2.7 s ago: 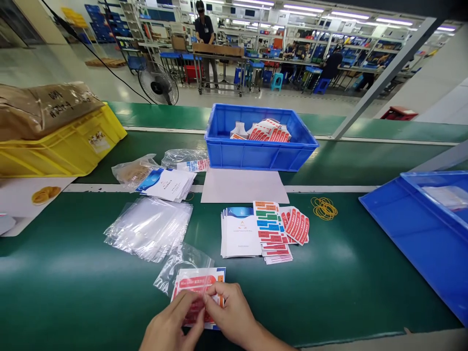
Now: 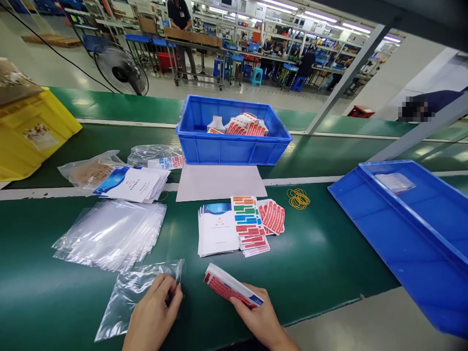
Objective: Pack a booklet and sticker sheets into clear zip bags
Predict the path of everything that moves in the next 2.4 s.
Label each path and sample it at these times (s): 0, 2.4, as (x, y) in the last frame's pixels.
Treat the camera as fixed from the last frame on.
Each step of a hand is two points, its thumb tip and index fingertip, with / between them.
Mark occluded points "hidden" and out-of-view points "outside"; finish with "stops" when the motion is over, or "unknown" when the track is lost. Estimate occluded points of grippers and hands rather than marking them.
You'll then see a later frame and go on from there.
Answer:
booklet with sticker sheets: (233, 287) (199, 283)
clear zip bag: (139, 295) (197, 280)
left hand: (180, 286)/(174, 300) (175, 295)/(170, 263)
right hand: (234, 303)/(229, 293) (207, 281)/(196, 280)

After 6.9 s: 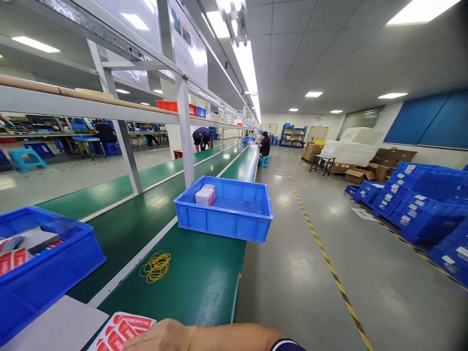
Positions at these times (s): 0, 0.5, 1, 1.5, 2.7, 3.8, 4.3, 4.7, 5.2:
red label sticker sheet: (126, 331) outside hidden hidden hidden hidden hidden hidden hidden

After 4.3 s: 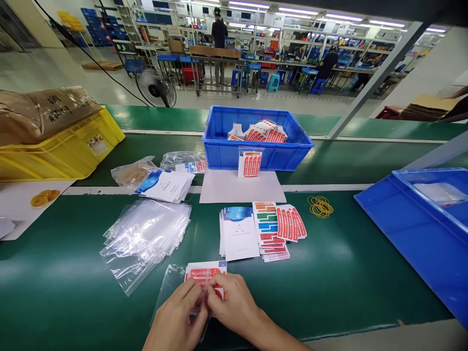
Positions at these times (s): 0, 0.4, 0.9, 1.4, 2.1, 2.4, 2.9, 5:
booklet with multicolored sticker sheet: (206, 281) (234, 280) (244, 304) (255, 317) (253, 316) (251, 313) (248, 306) (210, 284)
red label sticker sheet: (205, 282) (234, 282) (243, 305) (255, 318) (253, 318) (251, 314) (248, 307) hidden
clear zip bag: (174, 295) (159, 286) (186, 289) (191, 300) (191, 296) (191, 292) (189, 290) (204, 282)
left hand: (204, 299)/(204, 309) (172, 289)/(167, 303) (216, 287)/(215, 298) (227, 302)/(227, 310) (226, 300)/(227, 307) (227, 300)/(227, 304) (225, 298)/(227, 301) (199, 291)/(192, 277)
right hand: (213, 287)/(210, 297) (244, 289)/(237, 278) (248, 305)/(242, 298) (263, 321)/(255, 316) (260, 321)/(252, 316) (259, 313)/(251, 311) (256, 306)/(246, 305) (223, 296)/(212, 290)

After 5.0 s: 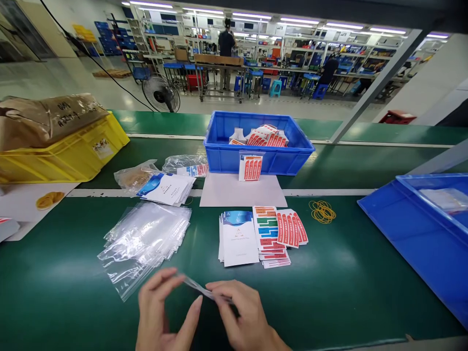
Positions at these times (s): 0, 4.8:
booklet with multicolored sticker sheet: (206, 291) (249, 171)
clear zip bag: (201, 288) (249, 168)
left hand: (195, 297)/(189, 283) (203, 317)/(207, 297)
right hand: (220, 303)/(209, 297) outside

